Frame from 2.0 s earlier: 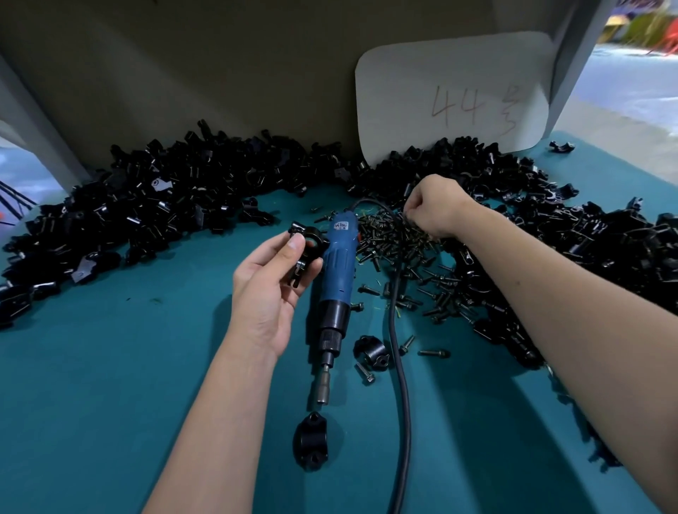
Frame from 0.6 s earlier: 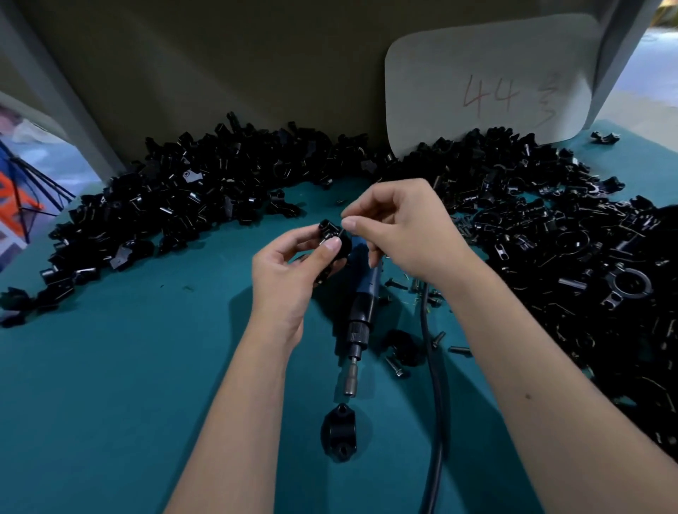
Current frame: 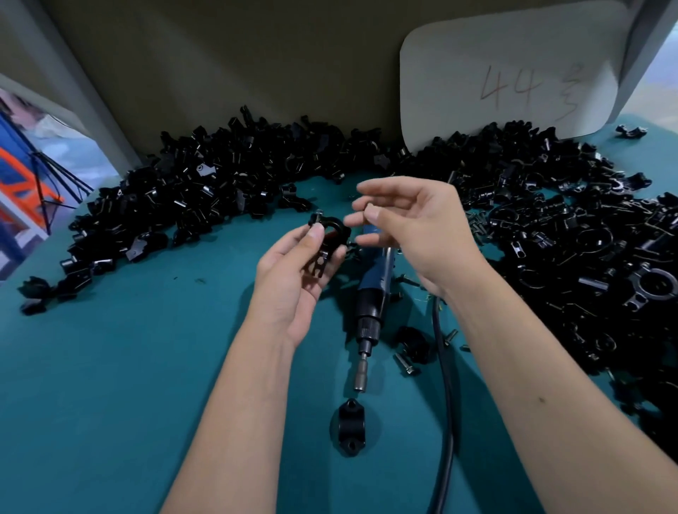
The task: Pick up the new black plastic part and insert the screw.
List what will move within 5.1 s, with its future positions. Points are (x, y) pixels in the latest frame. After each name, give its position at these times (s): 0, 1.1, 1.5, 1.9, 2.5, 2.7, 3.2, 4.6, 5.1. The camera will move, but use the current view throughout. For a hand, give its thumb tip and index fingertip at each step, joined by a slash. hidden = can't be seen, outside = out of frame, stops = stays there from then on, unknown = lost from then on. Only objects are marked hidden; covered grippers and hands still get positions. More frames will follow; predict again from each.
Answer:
black plastic ring clamp: (327, 240) (338, 235) (333, 240) (340, 240) (342, 239) stops
left hand: (323, 232)/(329, 229) (349, 242)/(343, 232) (340, 243)/(341, 231) (345, 245)/(350, 229) (352, 248)/(344, 235) (357, 256)/(348, 241) (358, 254)/(349, 239) (352, 252)/(346, 233) (348, 252)/(343, 235)
right hand: (370, 214)/(361, 194) (353, 214)/(358, 214) (349, 221)/(345, 218) (350, 217)/(356, 225) (355, 220)/(364, 240) (354, 222)/(384, 250) (360, 215)/(386, 249) (354, 217)/(372, 245) (351, 215)/(367, 247)

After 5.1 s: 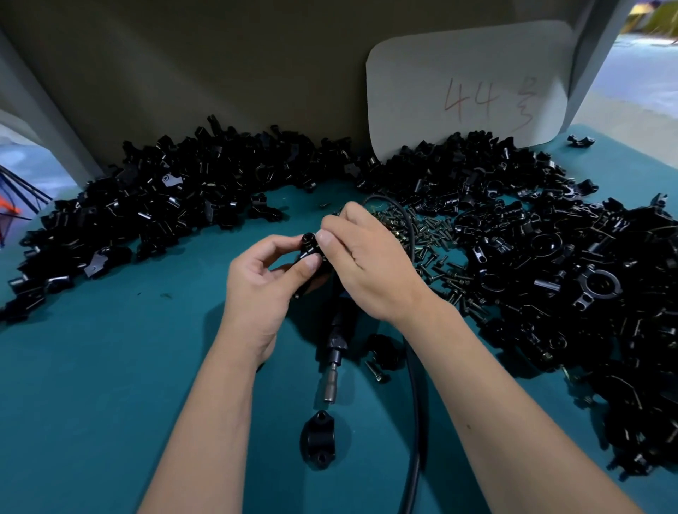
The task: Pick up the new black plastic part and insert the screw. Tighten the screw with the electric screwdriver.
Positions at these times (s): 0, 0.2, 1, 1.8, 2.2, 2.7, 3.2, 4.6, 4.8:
black plastic ring clamp: (311, 254) (312, 250) (306, 263) (297, 245) (307, 258) (280, 272) (298, 299) (304, 304) (305, 304)
blue electric screwdriver: (341, 305) (341, 305) (341, 305) (341, 305) (341, 305) (349, 274) (430, 209) (446, 209) (445, 204)
left hand: (317, 262)/(311, 245) (318, 258)/(309, 243) (317, 265)/(316, 248) (289, 237)/(297, 236) (300, 231)/(302, 254) (281, 249)/(278, 270) (307, 278)/(294, 297) (317, 287)/(304, 302) (318, 286)/(304, 301)
right hand: (317, 226)/(334, 257) (318, 220)/(332, 253) (307, 224)/(335, 269) (302, 240)/(323, 250) (295, 257)/(322, 262) (331, 257)/(354, 252) (414, 163)/(423, 180) (428, 176)/(446, 185) (430, 170)/(443, 182)

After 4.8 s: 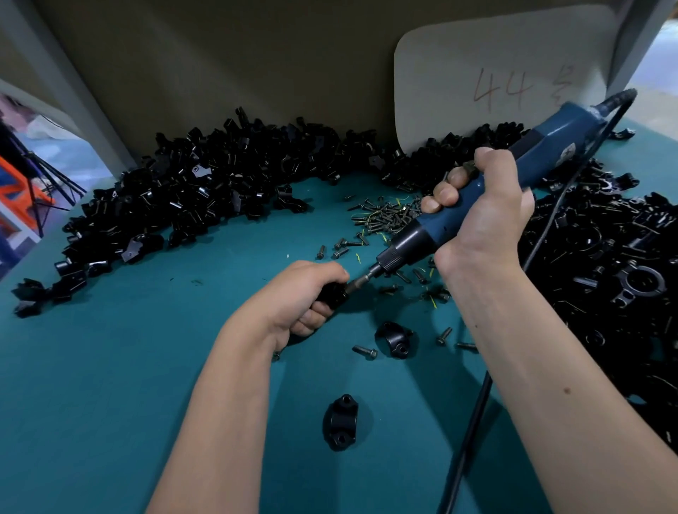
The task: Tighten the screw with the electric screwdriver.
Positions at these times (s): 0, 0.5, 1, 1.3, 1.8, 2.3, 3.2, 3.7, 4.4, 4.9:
black plastic ring clamp: (332, 294) (323, 274) (335, 272) (337, 271) (340, 269) (341, 269) (333, 264) (327, 273) (337, 277) (279, 258)
blue electric screwdriver: (479, 195) (491, 203) (496, 203) (499, 203) (499, 202) (498, 202) (506, 194) (501, 190) (492, 194) (457, 211)
left hand: (344, 276)/(331, 290) (336, 256)/(319, 273) (377, 278)/(339, 288) (377, 275)/(334, 283) (374, 270)/(364, 279) (376, 272)/(371, 274) (354, 260)/(349, 247) (329, 255)/(321, 268) (341, 257)/(330, 275) (271, 224)/(281, 255)
right hand: (464, 160)/(476, 173) (512, 149)/(500, 173) (505, 156)/(494, 167) (502, 158)/(491, 173) (497, 157)/(486, 171) (495, 158)/(485, 171) (491, 157)/(507, 169) (495, 141)/(506, 160) (479, 155)/(497, 167) (449, 149)/(460, 174)

